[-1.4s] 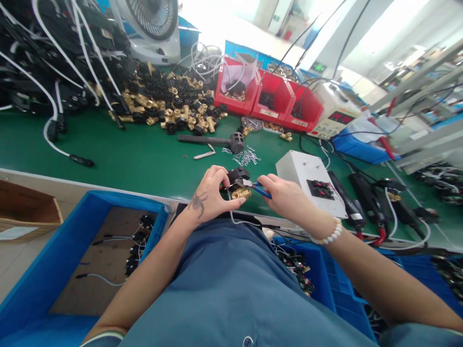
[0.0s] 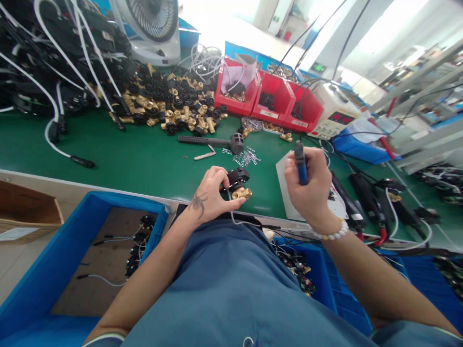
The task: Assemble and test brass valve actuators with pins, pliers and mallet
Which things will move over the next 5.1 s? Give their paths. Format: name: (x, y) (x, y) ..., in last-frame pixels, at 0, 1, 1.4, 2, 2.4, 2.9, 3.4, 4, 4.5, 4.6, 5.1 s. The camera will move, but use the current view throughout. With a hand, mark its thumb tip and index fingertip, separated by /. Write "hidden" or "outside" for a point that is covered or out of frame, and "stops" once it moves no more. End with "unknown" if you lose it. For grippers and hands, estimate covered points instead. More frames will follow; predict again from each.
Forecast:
black actuator with brass valve: (239, 182) (241, 183) (262, 190) (270, 192) (253, 192) (261, 203) (269, 214) (273, 216) (269, 210) (265, 208) (263, 203)
blue-handled pliers: (301, 165) (259, 189) (263, 191) (270, 197) (277, 202) stops
left hand: (241, 199)/(226, 189) (245, 203)/(230, 193) (263, 210)/(257, 198) (263, 203)/(266, 202) (260, 186)/(251, 182) (264, 192)/(257, 189) (282, 223)/(263, 197) (299, 237)/(269, 199) (272, 202)/(261, 189) (262, 192)/(260, 188) (254, 183)/(259, 187)
right hand: (281, 171)/(274, 164) (252, 189)/(253, 177) (269, 195)/(264, 166) (278, 196)/(272, 171) (289, 168)/(282, 160) (302, 160)/(302, 160) (306, 156)/(304, 158) stops

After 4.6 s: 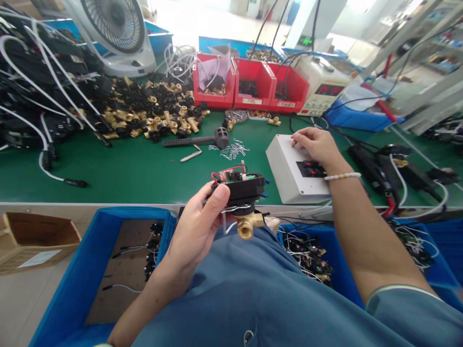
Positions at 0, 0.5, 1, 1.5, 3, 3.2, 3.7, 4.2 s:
black actuator with brass valve: (241, 196) (238, 191) (236, 190) (236, 190) (232, 188) stops
left hand: (228, 180)/(239, 178) (219, 174)/(237, 176) (216, 173)/(234, 173) (220, 173)/(230, 171) (209, 178)/(228, 172) (209, 177)/(229, 171) stops

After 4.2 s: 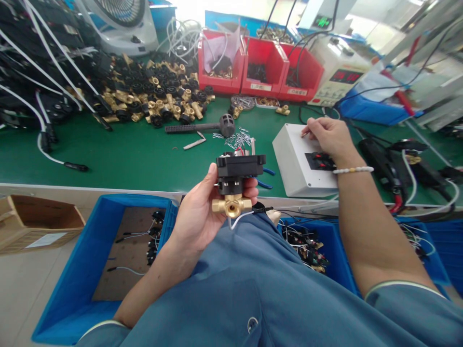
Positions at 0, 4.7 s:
black actuator with brass valve: (237, 177) (202, 141)
left hand: (215, 165)/(239, 162) (184, 130)/(203, 132)
right hand: (307, 123)/(302, 134) (256, 208)/(246, 206)

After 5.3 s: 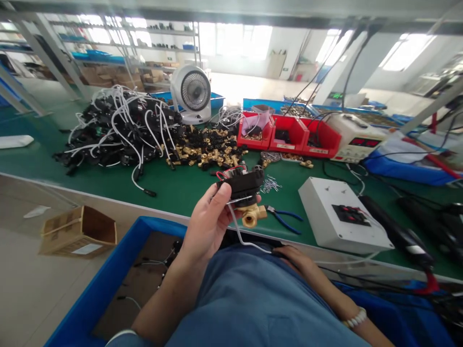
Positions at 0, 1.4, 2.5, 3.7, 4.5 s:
black actuator with brass valve: (242, 191) (261, 213) (253, 205) (255, 213) (253, 210)
left hand: (232, 181)/(240, 179) (278, 237)/(250, 192) (249, 195)/(247, 193) (272, 232)/(246, 191) (255, 207)/(243, 194)

